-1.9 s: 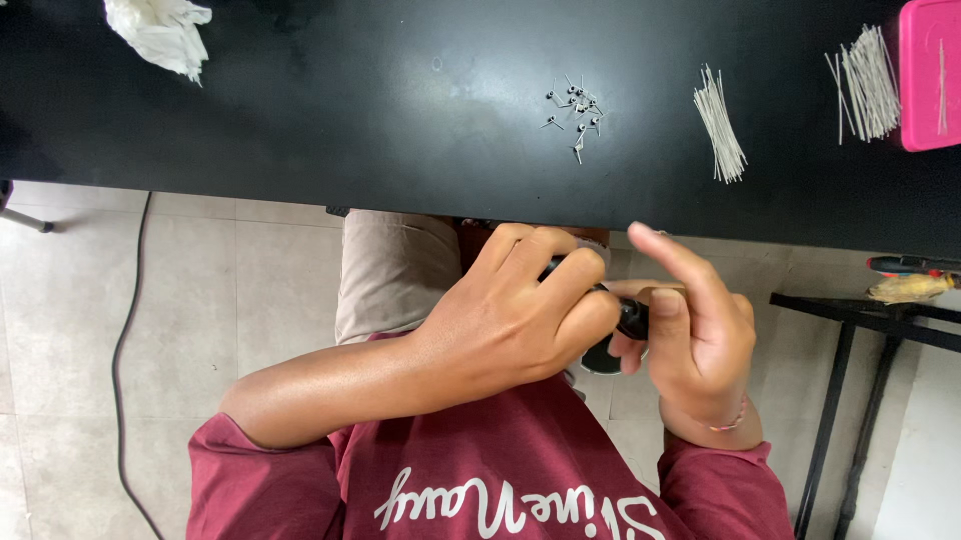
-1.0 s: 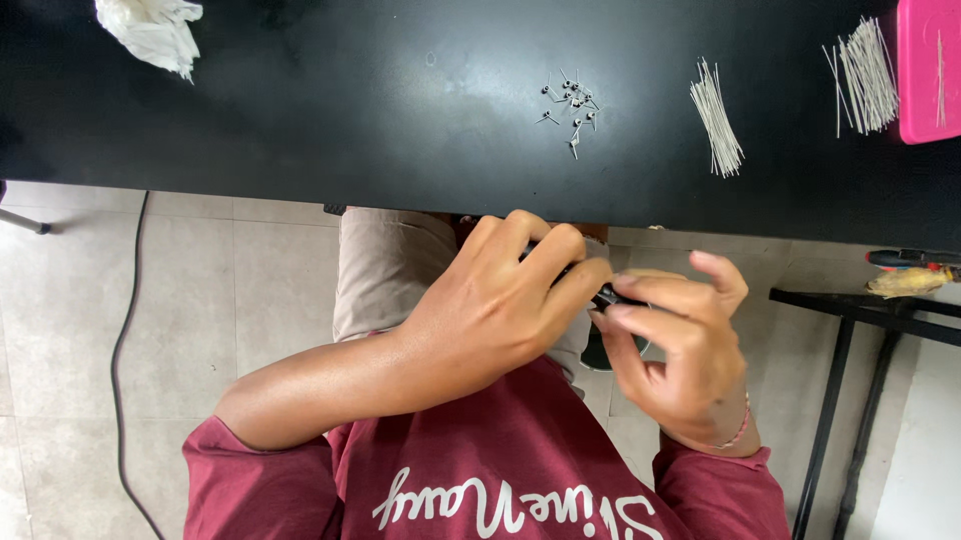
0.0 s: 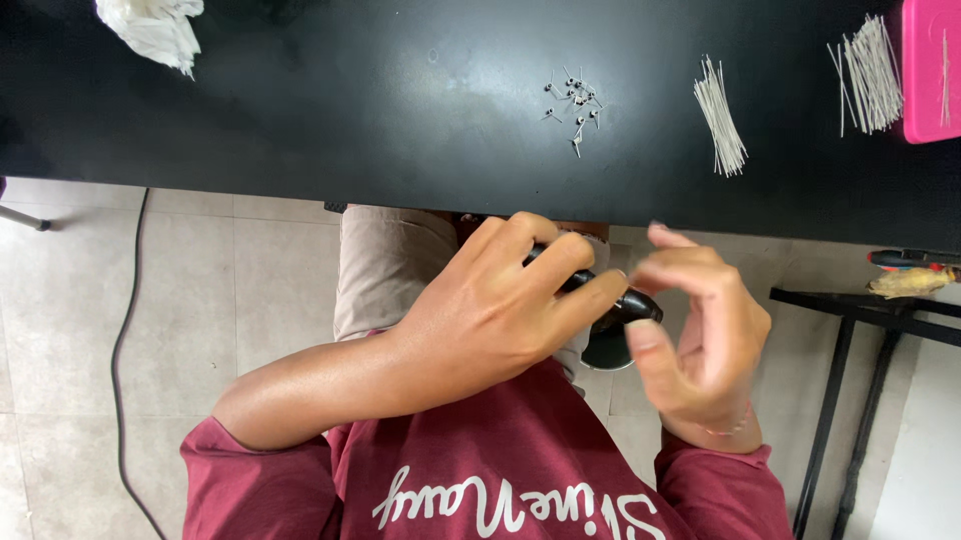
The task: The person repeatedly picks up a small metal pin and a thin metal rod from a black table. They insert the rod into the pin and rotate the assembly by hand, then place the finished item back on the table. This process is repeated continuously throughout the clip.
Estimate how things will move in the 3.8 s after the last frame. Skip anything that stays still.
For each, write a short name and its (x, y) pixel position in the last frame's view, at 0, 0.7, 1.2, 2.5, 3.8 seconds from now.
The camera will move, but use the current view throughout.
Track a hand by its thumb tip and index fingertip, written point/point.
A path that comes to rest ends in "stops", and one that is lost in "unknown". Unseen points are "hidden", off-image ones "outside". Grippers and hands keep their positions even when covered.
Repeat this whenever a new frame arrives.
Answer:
black-handled winding tool with metal shaft: (562, 272) (561, 280) (541, 293) (559, 114) (593, 334)
short black tool handle with metal tip: (637, 309) (629, 327) (651, 320) (715, 233) hidden
thin silver wire: (619, 305) (606, 285) (626, 315) hidden hidden
left hand: (574, 266)/(613, 275) (599, 278)/(590, 298) (616, 341)/(618, 328) (606, 183)/(606, 134) (590, 342)/(601, 340)
right hand: (642, 330)/(640, 262) (656, 330)/(625, 268) (695, 273)/(602, 237) (691, 176)/(686, 203) (673, 376)/(670, 365)

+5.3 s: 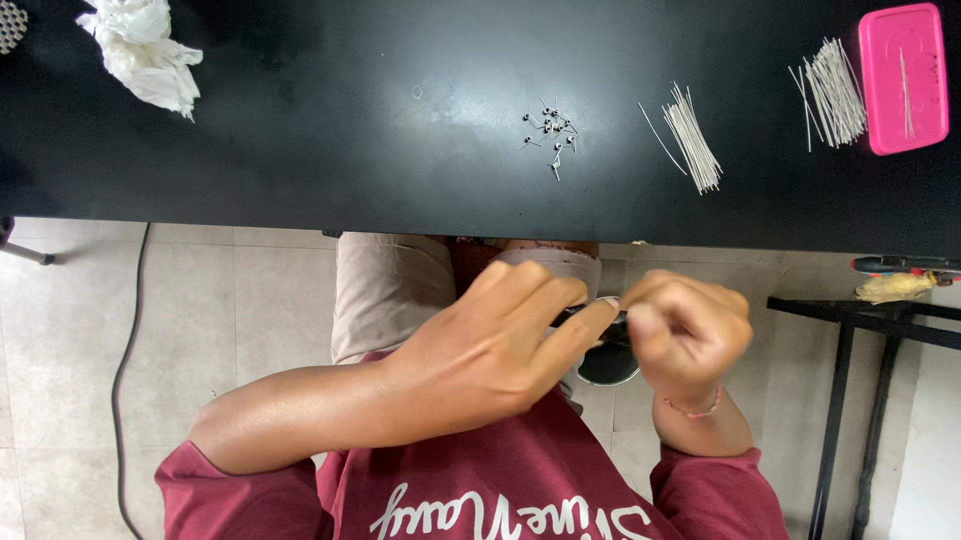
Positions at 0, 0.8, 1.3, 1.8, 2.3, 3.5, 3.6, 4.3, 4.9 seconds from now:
black-handled winding tool with metal shaft: (568, 314) (551, 286) (542, 281) (540, 285) (525, 274) (520, 277) (524, 280) (538, 288) (531, 288)
short black tool handle with metal tip: (623, 321) (620, 324) (622, 328) (616, 328) (607, 319) (602, 317) (609, 327) (610, 323) (605, 329)
thin silver wire: (608, 305) (628, 287) (598, 305) (605, 345) (587, 306) (585, 309) hidden hidden hidden
left hand: (576, 317)/(604, 299) (570, 280)/(594, 284) (571, 284)/(578, 307) (577, 288)/(580, 303) (548, 283)/(548, 315) (543, 283)/(543, 314) (550, 285)/(544, 319) (561, 285)/(576, 293) (560, 285)/(561, 307)
right hand: (629, 303)/(633, 307) (596, 340)/(632, 303) (655, 295)/(618, 269) (634, 326)/(588, 258) (621, 317)/(635, 261) (622, 312)/(637, 268) (641, 298)/(625, 261) (637, 339)/(596, 266) (635, 300)/(614, 248)

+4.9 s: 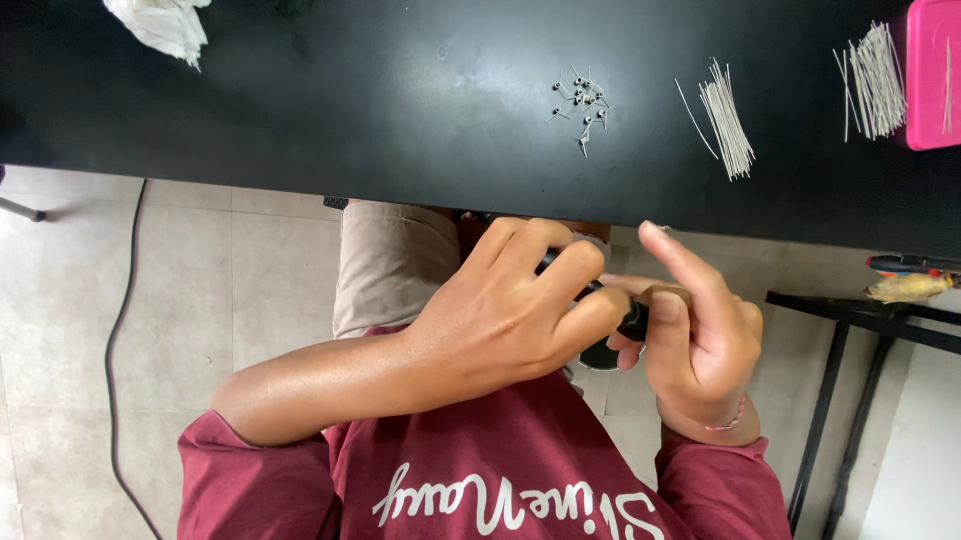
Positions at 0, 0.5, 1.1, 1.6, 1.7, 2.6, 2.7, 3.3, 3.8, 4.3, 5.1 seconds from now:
black-handled winding tool with metal shaft: (562, 272) (549, 260) (571, 220) (556, 94) (574, 90) (622, 355) (620, 355) (626, 354) (616, 299) (622, 307) (589, 271)
short black tool handle with metal tip: (634, 320) (652, 315) (772, 195) (763, 180) (760, 187) hidden hidden hidden (700, 309) (663, 310) (656, 306)
thin silver wire: hidden hidden hidden (738, 115) (730, 121) (658, 370) (656, 370) (655, 367) (668, 253) (643, 239) (676, 281)
left hand: (593, 271)/(593, 293) (621, 291)/(652, 282) (572, 255)/(575, 210) (586, 125)/(545, 88) (601, 138)/(581, 88) (610, 337)/(610, 332) (608, 338)/(604, 330) (624, 359)/(670, 358) (628, 317)/(644, 291) (619, 310)/(645, 292) (607, 262)/(631, 267)
right hand: (670, 290)/(649, 233) (680, 281)/(629, 211) (743, 210)/(755, 184) (761, 132)/(758, 145) (749, 142)/(741, 162) (696, 376)/(698, 362) (689, 382)/(694, 368) (676, 363)/(679, 353) (709, 322)/(706, 293) (641, 322)/(685, 288) (637, 313)/(660, 296)

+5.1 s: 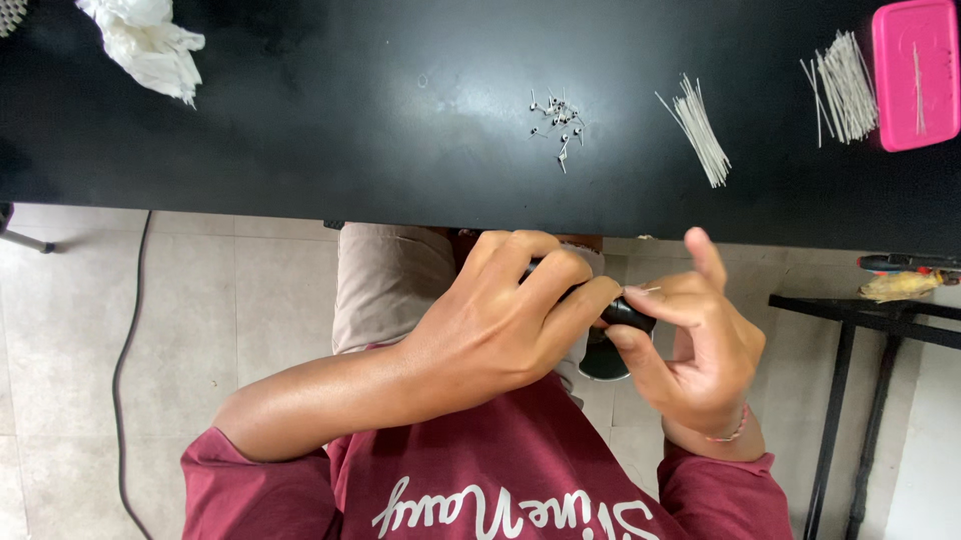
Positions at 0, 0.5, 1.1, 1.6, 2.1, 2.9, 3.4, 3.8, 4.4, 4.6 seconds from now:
black-handled winding tool with metal shaft: (559, 285) (541, 274) (550, 290) (534, 278) (534, 276) (531, 278) (543, 287) (543, 288) (532, 288) (526, 290)
short black tool handle with metal tip: (629, 315) (616, 318) (621, 335) (613, 319) (618, 316) (613, 325) (607, 331) (608, 316) (620, 330) (615, 333)
thin silver wire: (643, 291) (595, 304) (604, 359) (596, 308) hidden hidden hidden hidden hidden hidden
left hand: (575, 276)/(598, 280) (565, 283)/(559, 313) (588, 292)/(593, 303) (571, 290)/(558, 319) (560, 272)/(580, 293) (564, 286)/(554, 319) (585, 292)/(579, 299) (545, 276)/(574, 284) (558, 282)/(562, 311) (581, 296)/(603, 292)
right hand: (612, 323)/(633, 306) (658, 291)/(642, 244) (650, 343)/(604, 258) (624, 314)/(644, 252) (614, 317)/(605, 262) (643, 301)/(641, 232) (612, 317)/(598, 250) (594, 320)/(610, 315) (616, 325)/(602, 274) (615, 314)/(611, 231)

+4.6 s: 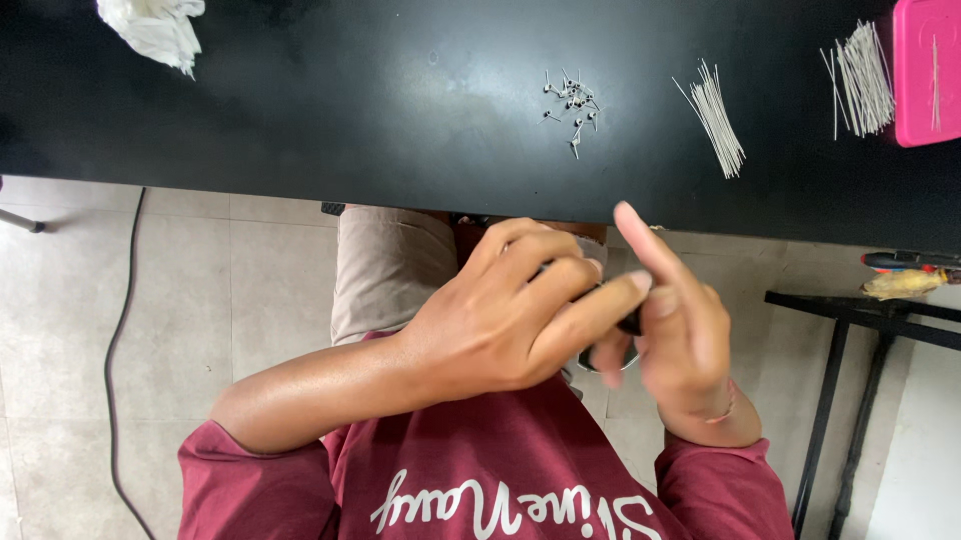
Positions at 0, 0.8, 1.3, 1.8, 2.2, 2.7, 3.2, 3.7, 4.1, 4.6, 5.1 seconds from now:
black-handled winding tool with metal shaft: (544, 273) (554, 165) (560, 117) (582, 132) (597, 167) (605, 341) (604, 325) (602, 290) (601, 290) (578, 283) (583, 268)
short black tool handle with metal tip: (631, 320) (707, 226) (747, 177) (745, 176) hidden hidden hidden hidden (686, 297) (654, 305) (658, 302)
thin silver wire: hidden hidden hidden (726, 115) (642, 240) (641, 352) (641, 350) (646, 281) (655, 235) (636, 227) (610, 352)
left hand: (601, 280)/(624, 276) (565, 196)/(541, 153) (588, 145)/(558, 115) (603, 168)/(611, 118) (605, 219)/(610, 208) (595, 315)/(601, 314) (599, 327)/(599, 321) (603, 312)/(648, 296) (612, 304)/(635, 274) (606, 301)/(634, 283) (608, 264)/(620, 267)
right hand: (632, 300)/(627, 215) (714, 163)/(710, 143) (748, 121)/(740, 138) (732, 124)/(725, 144) (670, 258)/(672, 257) (692, 360)/(680, 342) (672, 368)/(671, 355) (695, 260)/(700, 287) (686, 309)/(702, 280) (627, 312)/(662, 280) (698, 314)/(614, 270)

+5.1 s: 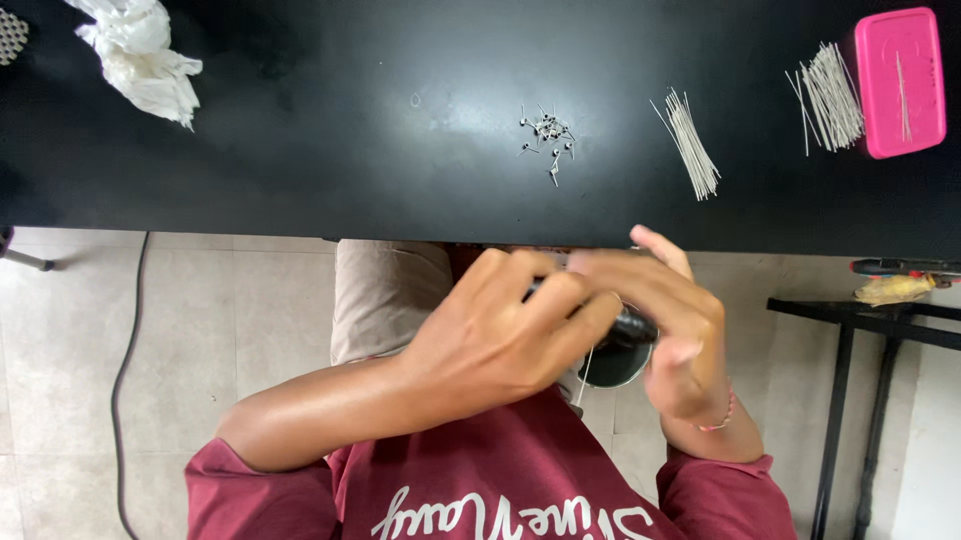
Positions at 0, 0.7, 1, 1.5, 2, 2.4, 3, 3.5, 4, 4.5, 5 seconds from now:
black-handled winding tool with metal shaft: (556, 297) (549, 297) (547, 298) (548, 296) (528, 286) (544, 295) (563, 293) (523, 290) (536, 297) (532, 302) (510, 322)
short black tool handle with metal tip: (631, 326) (610, 324) (616, 342) (617, 326) (613, 335) (603, 338) (603, 316) (611, 332) (600, 323) (613, 340) (623, 350)
thin silver wire: (586, 375) (591, 310) (596, 302) hidden hidden hidden (581, 307) hidden hidden hidden (596, 346)
left hand: (578, 292)/(590, 295) (556, 292)/(555, 323) (571, 293)/(572, 322) (558, 285)/(581, 296) (566, 290)/(563, 317) (572, 292)/(582, 300) (535, 281)/(543, 315) (552, 285)/(578, 294) (546, 284)/(570, 291) (562, 296)/(561, 314) (601, 396)/(603, 359)
right hand: (664, 337)/(591, 294) (632, 311)/(640, 260) (638, 329)/(613, 281) (615, 350)/(609, 281) (642, 303)/(622, 254) (606, 332)/(588, 263) (611, 319)/(629, 282) (617, 329)/(601, 283) (583, 337)/(607, 325) (611, 338)/(595, 286) (662, 329)/(592, 271)

